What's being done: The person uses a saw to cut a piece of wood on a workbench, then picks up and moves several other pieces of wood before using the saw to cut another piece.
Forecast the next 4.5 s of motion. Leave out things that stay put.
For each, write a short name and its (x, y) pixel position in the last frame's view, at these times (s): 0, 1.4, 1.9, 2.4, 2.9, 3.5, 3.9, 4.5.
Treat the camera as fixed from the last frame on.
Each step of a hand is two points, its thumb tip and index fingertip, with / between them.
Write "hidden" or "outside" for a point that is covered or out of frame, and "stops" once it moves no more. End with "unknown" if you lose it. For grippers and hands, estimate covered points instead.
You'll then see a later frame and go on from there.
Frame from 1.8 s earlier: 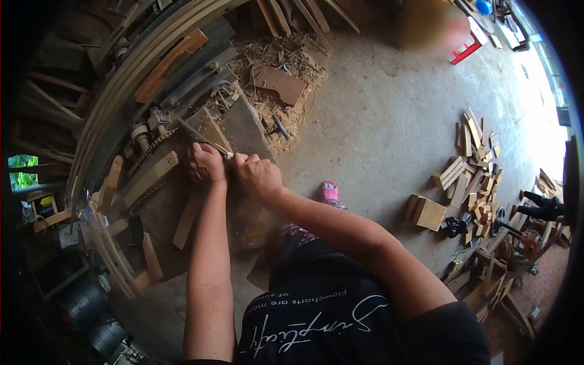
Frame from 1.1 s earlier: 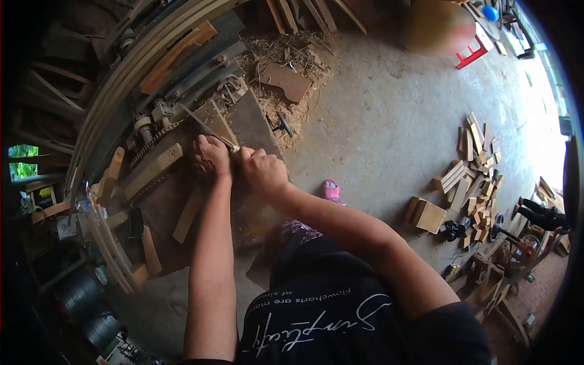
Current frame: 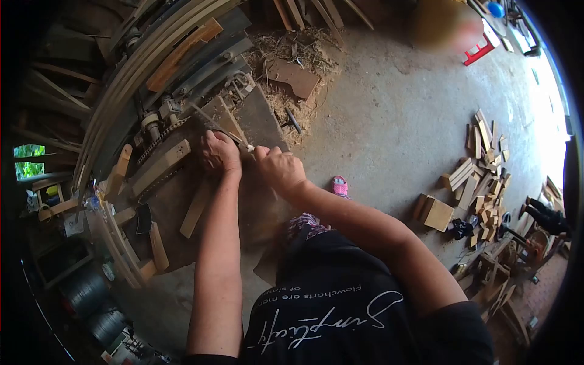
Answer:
long narrow saw-like file with pale handle: (226, 130) (215, 124) (232, 137) (235, 121) (223, 119) (248, 134) (263, 133) (339, 152)
small dark flat plate: (225, 138) (224, 137) (226, 138) (237, 136) (230, 131) (236, 128) (237, 127) (234, 151)
left hand: (216, 133)/(216, 139) (215, 133)/(215, 138) (215, 132)/(216, 138) (226, 128)/(226, 134) (221, 127)/(221, 132) (224, 123)/(224, 128) (224, 124)/(225, 129) (248, 150)/(235, 147)
right hand: (270, 163)/(272, 158) (259, 155)/(260, 149) (273, 168)/(274, 161) (267, 163)/(269, 158) (262, 152)/(264, 148) (278, 160)/(282, 158) (299, 170)/(303, 166) (367, 193)/(374, 189)

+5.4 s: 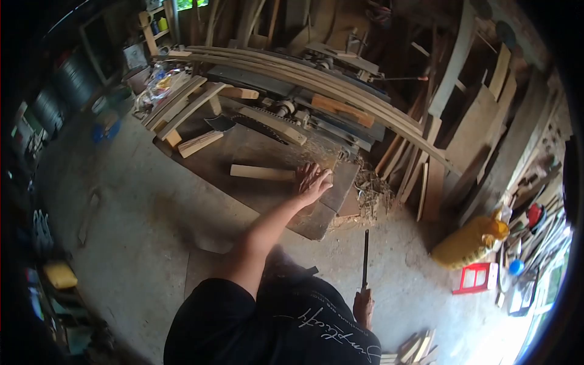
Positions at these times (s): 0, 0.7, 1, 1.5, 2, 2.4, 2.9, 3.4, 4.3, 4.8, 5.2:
long narrow saw-like file with pale handle: (366, 265) (366, 211) (365, 192) (362, 193) (356, 190) (344, 191) (355, 213) (361, 230) (362, 236) (363, 217) (362, 208)
short thick wooden block: (200, 143) (200, 143) (200, 143) (199, 147) (213, 128) (248, 143) (283, 188) (299, 201) (257, 151) (250, 147) (249, 144)
left hand: (331, 186)/(328, 172) (313, 177)/(309, 169) (228, 143)/(220, 131) (215, 141)/(209, 120) (217, 128)/(210, 112) (237, 128)/(229, 110) (301, 176)/(305, 158) (305, 213)/(315, 190) (257, 157)/(259, 142) (248, 154)/(248, 137) (255, 138)/(252, 137)
right hand: (358, 294)/(363, 294) (359, 248)/(363, 251) (358, 228)/(362, 231) (352, 229)/(357, 233) (349, 228)/(355, 230) (341, 228)/(347, 230) (348, 247)/(353, 250) (352, 262)/(356, 266) (352, 267)/(357, 269) (352, 250)/(357, 253) (353, 240)/(358, 242)

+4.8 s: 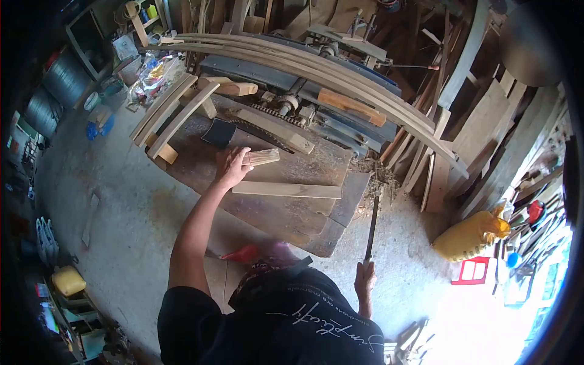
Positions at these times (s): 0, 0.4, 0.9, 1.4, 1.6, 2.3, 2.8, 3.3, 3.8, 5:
long narrow saw-like file with pale handle: (372, 231) (372, 222) (394, 182) (413, 165) (407, 159) (389, 161) (346, 168) (322, 178) (407, 203) (369, 212)
left hand: (251, 168)/(249, 149) (258, 156)/(254, 154) (404, 319)/(417, 308) (433, 359)/(431, 356) (437, 359)/(430, 359) (444, 353)/outside (442, 345)/outside (455, 354)/outside (413, 309)/(402, 306) (355, 203)/(350, 201)
right hand: (360, 264)/(364, 266) (361, 255)/(366, 257) (391, 220)/(398, 218) (409, 205)/(414, 204) (404, 202)/(407, 200) (375, 150)/(374, 134) (356, 217)/(355, 196) (338, 236)/(336, 209) (393, 231)/(389, 231) (361, 246)/(362, 248)

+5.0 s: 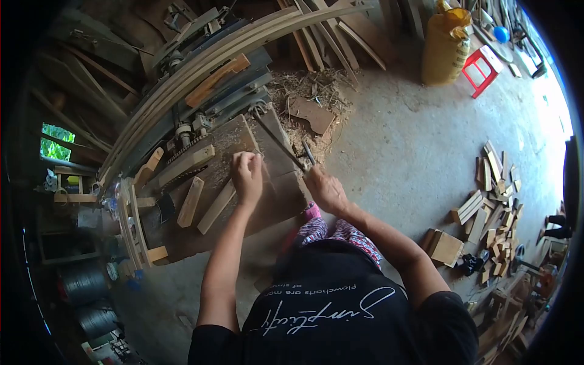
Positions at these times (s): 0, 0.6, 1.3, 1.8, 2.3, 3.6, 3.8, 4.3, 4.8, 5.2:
long narrow saw-like file with pale handle: (283, 146) (261, 157) (256, 150) (261, 151) (240, 137) (259, 152) (257, 149) (262, 154) (242, 138) (242, 138)
left hand: (258, 156)/(256, 158) (251, 151)/(248, 152) (242, 146)/(241, 152) stops
right hand: (308, 179)/(314, 177) (292, 188)/(294, 182) (291, 178)/(293, 175) (290, 177)/(291, 172) (273, 162)/(273, 159) (288, 178)/(287, 170) (284, 175)/(284, 169) (290, 180)/(290, 177) (275, 164)/(274, 159) (271, 166)/(274, 160)

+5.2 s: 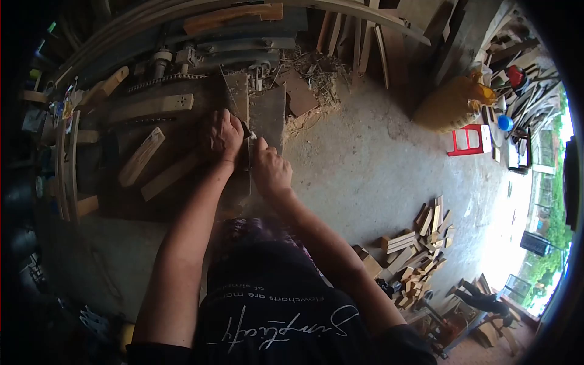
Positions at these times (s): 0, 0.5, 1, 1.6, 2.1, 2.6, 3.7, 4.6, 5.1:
long narrow saw-like file with pale handle: (237, 106) (256, 140) (248, 126) (253, 130) (248, 125) (239, 108) (235, 102) (253, 140) (236, 107)
right hand: (258, 156)/(264, 150) (279, 184)/(280, 180) (269, 171)/(270, 161) (273, 179)/(274, 178) (273, 176)/(276, 171) (261, 162)/(263, 159) (253, 147)/(258, 143) (269, 173)/(272, 170) (255, 150)/(258, 145)

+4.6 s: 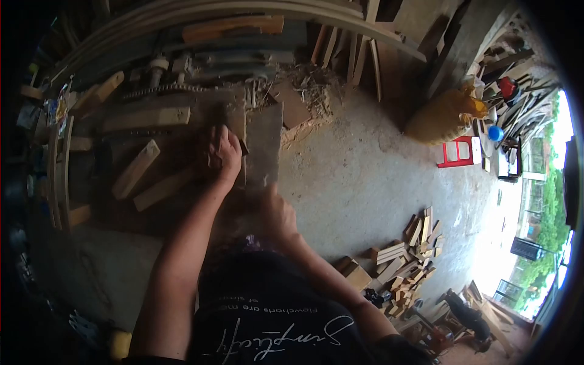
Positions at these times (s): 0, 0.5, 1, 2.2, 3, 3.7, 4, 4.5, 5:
long narrow saw-like file with pale handle: (250, 158) (234, 124) (247, 149) (246, 147) (236, 128) (236, 122) (240, 138) (235, 120) (247, 149)
right hand: (265, 192)/(268, 188) (252, 168)/(255, 163) (263, 192)/(267, 185) (264, 191)/(268, 186) (253, 173)/(258, 169) (256, 174)/(260, 170) (258, 182)/(262, 179) (254, 169)/(257, 167) (269, 196)/(270, 194)

